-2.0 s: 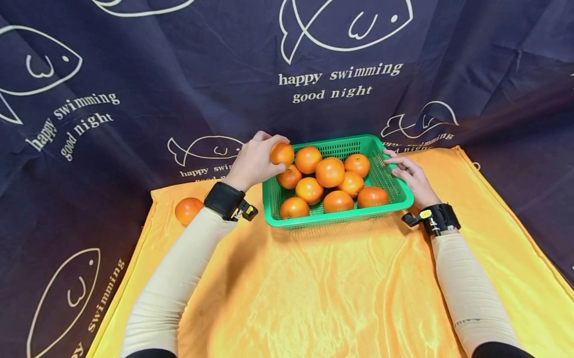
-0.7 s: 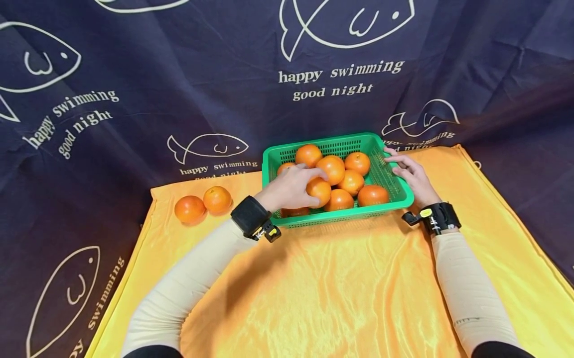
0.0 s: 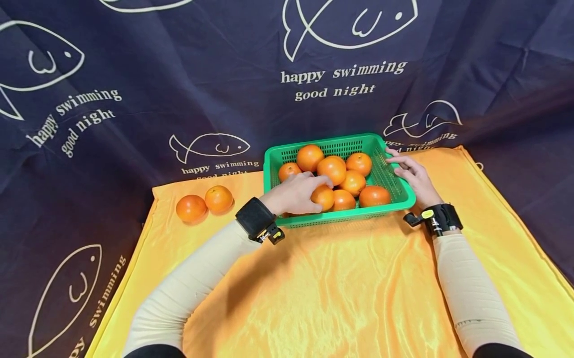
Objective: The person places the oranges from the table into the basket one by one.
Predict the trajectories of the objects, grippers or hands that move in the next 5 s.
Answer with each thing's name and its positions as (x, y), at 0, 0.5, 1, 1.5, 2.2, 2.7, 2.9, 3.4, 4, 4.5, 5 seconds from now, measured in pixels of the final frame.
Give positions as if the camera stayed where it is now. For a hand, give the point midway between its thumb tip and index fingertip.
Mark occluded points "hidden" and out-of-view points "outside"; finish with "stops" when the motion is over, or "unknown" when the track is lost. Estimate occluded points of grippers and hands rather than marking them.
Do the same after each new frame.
left hand: (323, 198) (324, 195) (314, 176) (283, 168) (236, 181) (224, 183) (224, 184) (226, 188) (225, 199) (225, 199) (225, 192)

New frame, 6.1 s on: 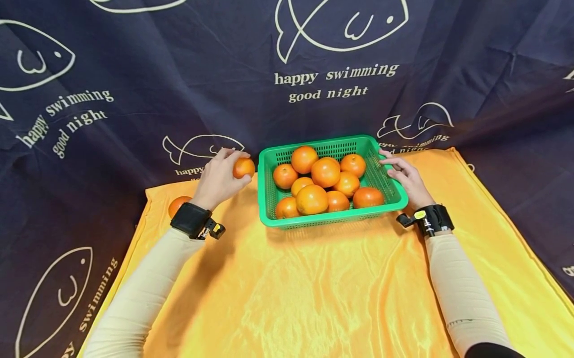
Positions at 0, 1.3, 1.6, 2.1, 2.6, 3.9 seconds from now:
orange: (242, 169) (283, 178) (284, 183) stops
left hand: (245, 166) (285, 178) (286, 184) (288, 189) (288, 191) (244, 177)

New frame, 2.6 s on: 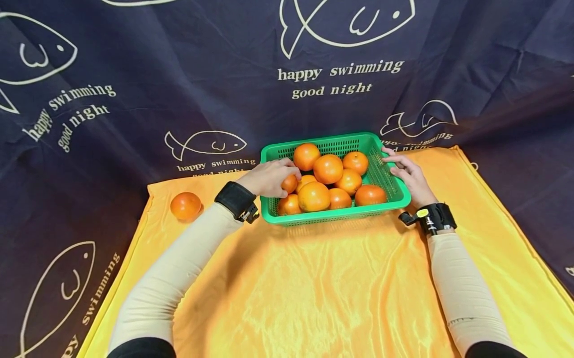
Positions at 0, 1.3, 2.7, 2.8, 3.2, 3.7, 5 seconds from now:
orange: (186, 206) hidden (187, 202) (187, 203) (187, 202) (192, 196) (242, 163)
left hand: (290, 188) (246, 174) (193, 207) (191, 208) (192, 207) (196, 201) (245, 164)

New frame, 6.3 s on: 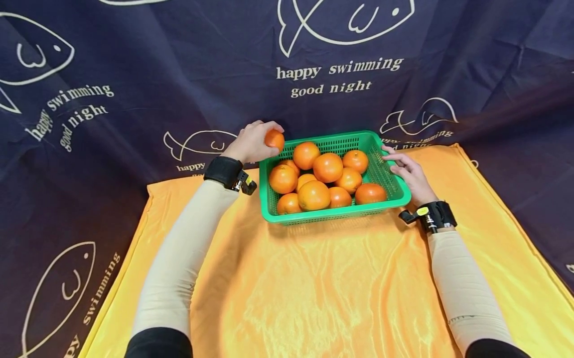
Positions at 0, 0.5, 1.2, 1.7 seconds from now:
orange: (274, 141) (278, 151) stops
left hand: (277, 141) (282, 149) (285, 151) (284, 139)

